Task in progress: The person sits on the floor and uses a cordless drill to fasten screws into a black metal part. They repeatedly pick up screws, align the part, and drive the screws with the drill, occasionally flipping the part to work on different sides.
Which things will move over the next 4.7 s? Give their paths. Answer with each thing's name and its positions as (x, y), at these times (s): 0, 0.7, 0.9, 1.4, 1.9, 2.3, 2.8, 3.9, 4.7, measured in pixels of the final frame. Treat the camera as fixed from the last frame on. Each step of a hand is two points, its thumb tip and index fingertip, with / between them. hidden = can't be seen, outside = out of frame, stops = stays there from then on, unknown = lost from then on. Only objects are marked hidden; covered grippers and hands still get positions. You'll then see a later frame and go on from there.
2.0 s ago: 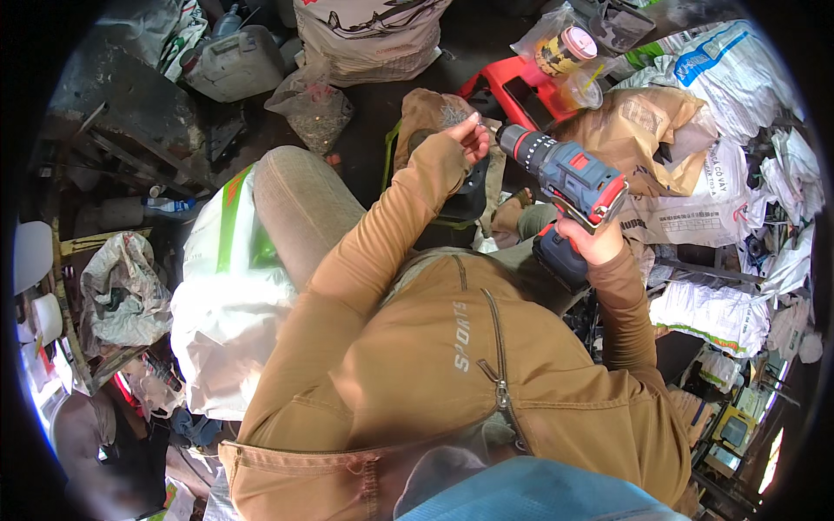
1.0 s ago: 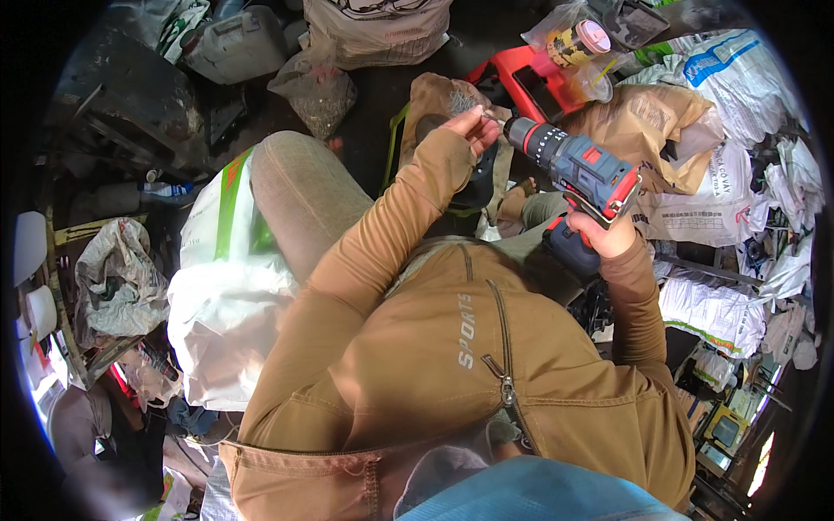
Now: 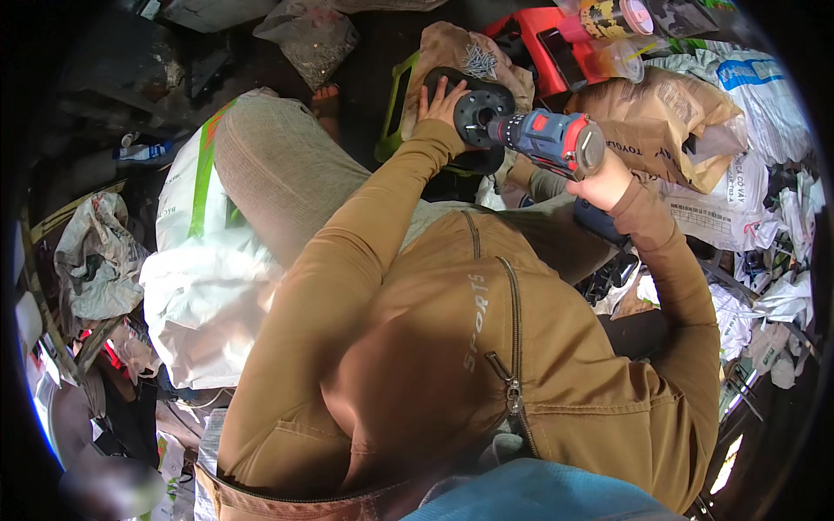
blue and red cordless drill: (550, 141) (538, 132) (541, 133) (531, 135) (575, 179) (535, 246) (549, 226) stops
black square housing with round flange: (472, 120) (478, 112) (480, 112) (480, 111) (472, 104) (493, 114) (645, 186) hidden hidden
left hand: (478, 147)/(470, 91) (479, 132)/(475, 92) (482, 132)/(476, 92) (482, 127)/(476, 92) (476, 133)/(472, 90) (489, 128)/(488, 92) (614, 184)/(668, 144) (510, 65)/(512, 37) (509, 53)/(517, 33)
right hand: (567, 183)/(559, 152) (552, 156)/(547, 144) (550, 155)/(547, 145) (542, 157)/(543, 148) (579, 230)/(568, 190) (540, 283)/(541, 254) (656, 228)/(648, 214) unknown

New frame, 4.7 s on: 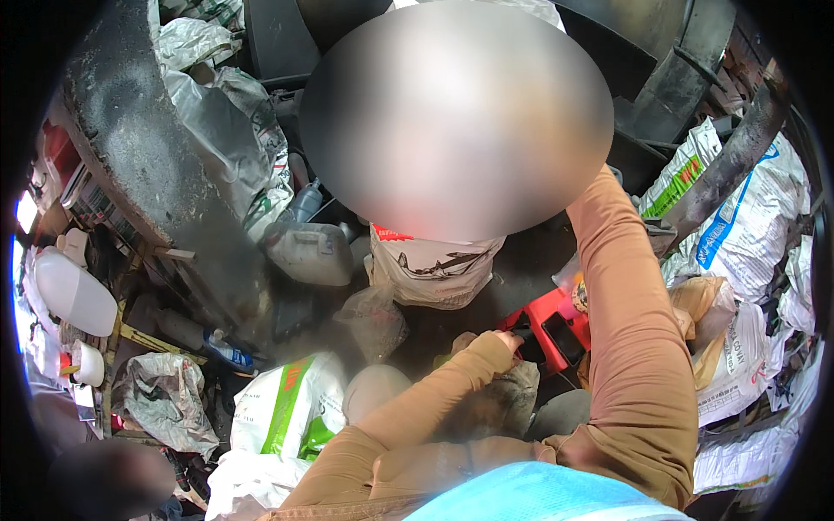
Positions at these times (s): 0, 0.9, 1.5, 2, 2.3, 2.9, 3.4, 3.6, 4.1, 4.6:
black square housing: hidden (594, 305) (479, 410) stops
round black flange with holes: hidden hidden hidden hidden hidden hidden hidden hidden (290, 462) (499, 383)
left hand: (513, 364)/(519, 344) (476, 360)/(468, 352) (451, 337)/(436, 312) (459, 348)/(447, 322) (347, 488)/(347, 481) (313, 512)/(320, 509) (303, 435)/(296, 434) (298, 445)/(290, 441) (278, 510)/(270, 500) (495, 392)/(499, 377)
right hand: (476, 88)/(477, 81) (660, 216)/(647, 202) (488, 429)/(472, 420) (502, 420)/(485, 409) (554, 387)/(555, 371) (555, 387)/(553, 378) (554, 396)/(551, 388) (555, 397)/(553, 389) (540, 394)/(535, 383) (542, 399)/(533, 380)

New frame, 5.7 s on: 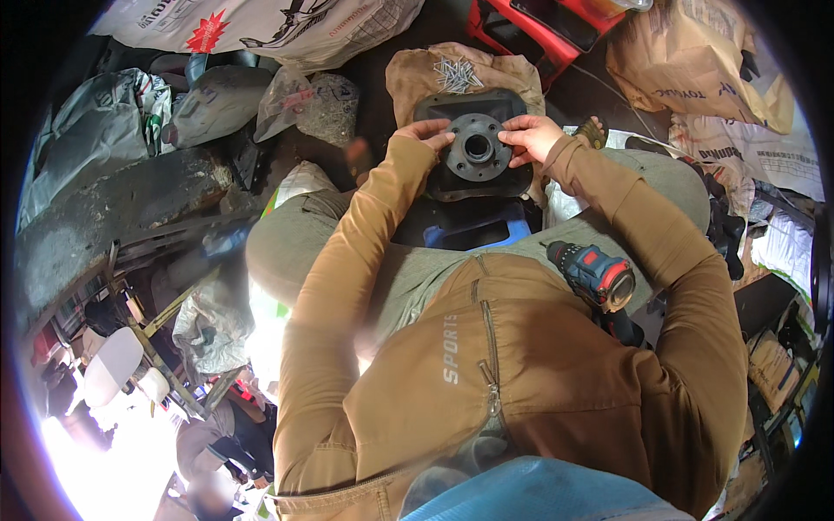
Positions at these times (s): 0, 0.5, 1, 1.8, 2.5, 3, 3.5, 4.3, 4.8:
blue and red cordless drill: (596, 275) (596, 275) (596, 275) (596, 275) (596, 275) (613, 297) (702, 337) (685, 295) (655, 210)
round black flange with holes: (477, 147) (476, 145) (477, 146) (477, 146) (472, 164) stops
small silver screw: hidden hidden hidden hidden hidden hidden (478, 63) (509, 144) (507, 139)
left hand: (454, 135)/(450, 124) (454, 135)/(455, 127) (451, 135)/(453, 127) (452, 135)/(456, 126) (445, 83)/(442, 78) (442, 59)/(435, 55) (476, 71)/(475, 62) (493, 151)/(501, 138) (489, 148)/(502, 126)
right hand: (496, 133)/(495, 130) (498, 133)/(496, 130) (497, 134)/(496, 130) (498, 135)/(496, 131) (649, 295)/(642, 285) (614, 324)/(627, 291) (651, 324)/(661, 277) (658, 317)/(650, 274) (667, 262)/(653, 211)

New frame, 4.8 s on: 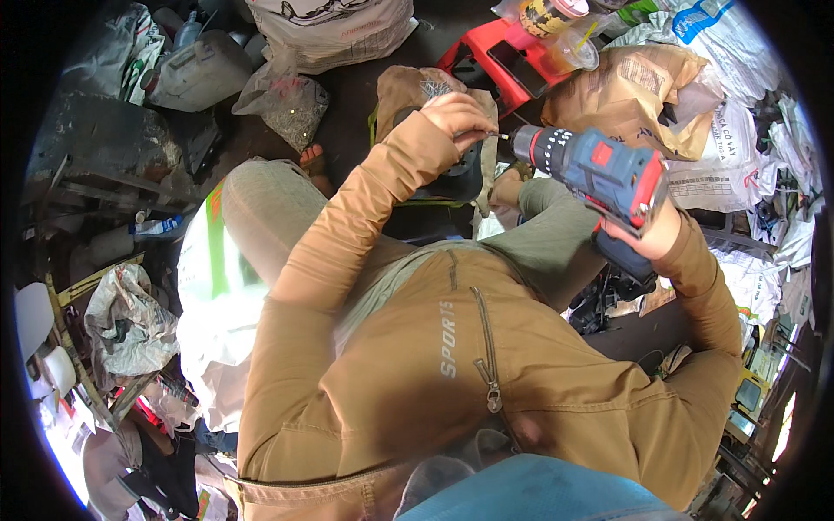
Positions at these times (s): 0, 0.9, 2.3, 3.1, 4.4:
blue and red cordless drill: (605, 169) (526, 127) (525, 134) (536, 118) (600, 167)
black square housing: (450, 169) (441, 149) (443, 146) (442, 149) (442, 154)
left hand: (475, 139)/(492, 122) (459, 178)/(456, 122) (462, 179)/(458, 123) (464, 174)/(450, 119) (460, 108)/(462, 102)
right hand: (607, 226)/(596, 188) (552, 162)/(538, 144) (537, 150)/(533, 145) (559, 164)/(539, 129) (581, 226)/(581, 205)

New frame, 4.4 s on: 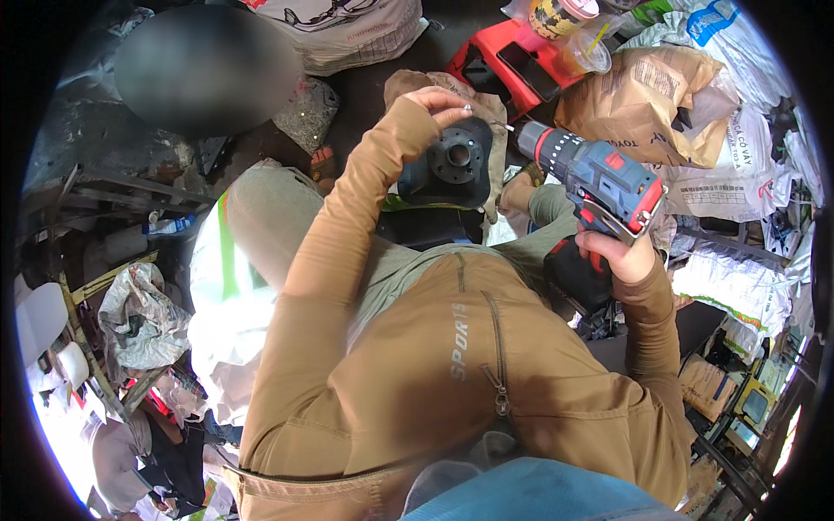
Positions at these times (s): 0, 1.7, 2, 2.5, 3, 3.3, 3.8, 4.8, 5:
blue and red cordless drill: (605, 181) (511, 139) (511, 135) (516, 133) (494, 134) (586, 149) (622, 203) (588, 195) (597, 196)
left hand: (464, 116)/(467, 109) (457, 181)/(457, 135) (458, 174)/(457, 134) (462, 175)/(460, 136) (459, 177)/(457, 133) (425, 138)/(432, 117) (429, 88)/(423, 85) (454, 112)/(458, 106) (464, 118)/(467, 108)
right hand: (583, 241)/(584, 220) (536, 180)/(521, 160) (531, 166)/(508, 145) (525, 151)/(503, 144) (523, 161)/(506, 147) (583, 212)/(574, 181) (600, 257)/(596, 231) (565, 253)/(565, 240) (567, 253)/(565, 237)

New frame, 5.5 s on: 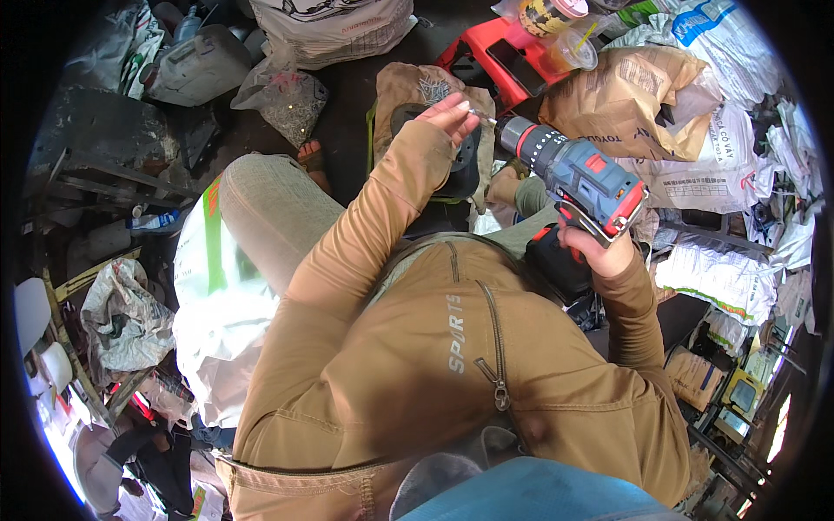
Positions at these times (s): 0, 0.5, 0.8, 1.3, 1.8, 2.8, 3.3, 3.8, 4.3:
blue and red cordless drill: (589, 178) (587, 170) (550, 164) (529, 159) (525, 162) (593, 184) (607, 207) (610, 182) (606, 184)
small silver screw: (472, 111) (469, 122) (469, 157) hidden hidden hidden hidden hidden hidden
left hand: (458, 105)/(461, 98) (412, 97)/(410, 90) (419, 183)/(422, 120) (451, 174)/(442, 125) (452, 169)/(442, 125) (413, 104)/(421, 94) (419, 95)/(414, 87) (466, 118)/(469, 114) (475, 125)/(479, 120)
right hand: (562, 233)/(560, 219) (573, 228)/(566, 204) (566, 212)/(553, 185) (549, 197)/(535, 178) (530, 182)/(513, 171) (583, 247)/(577, 211) (588, 258)/(585, 236) (589, 244)/(585, 227) (590, 247)/(585, 231)

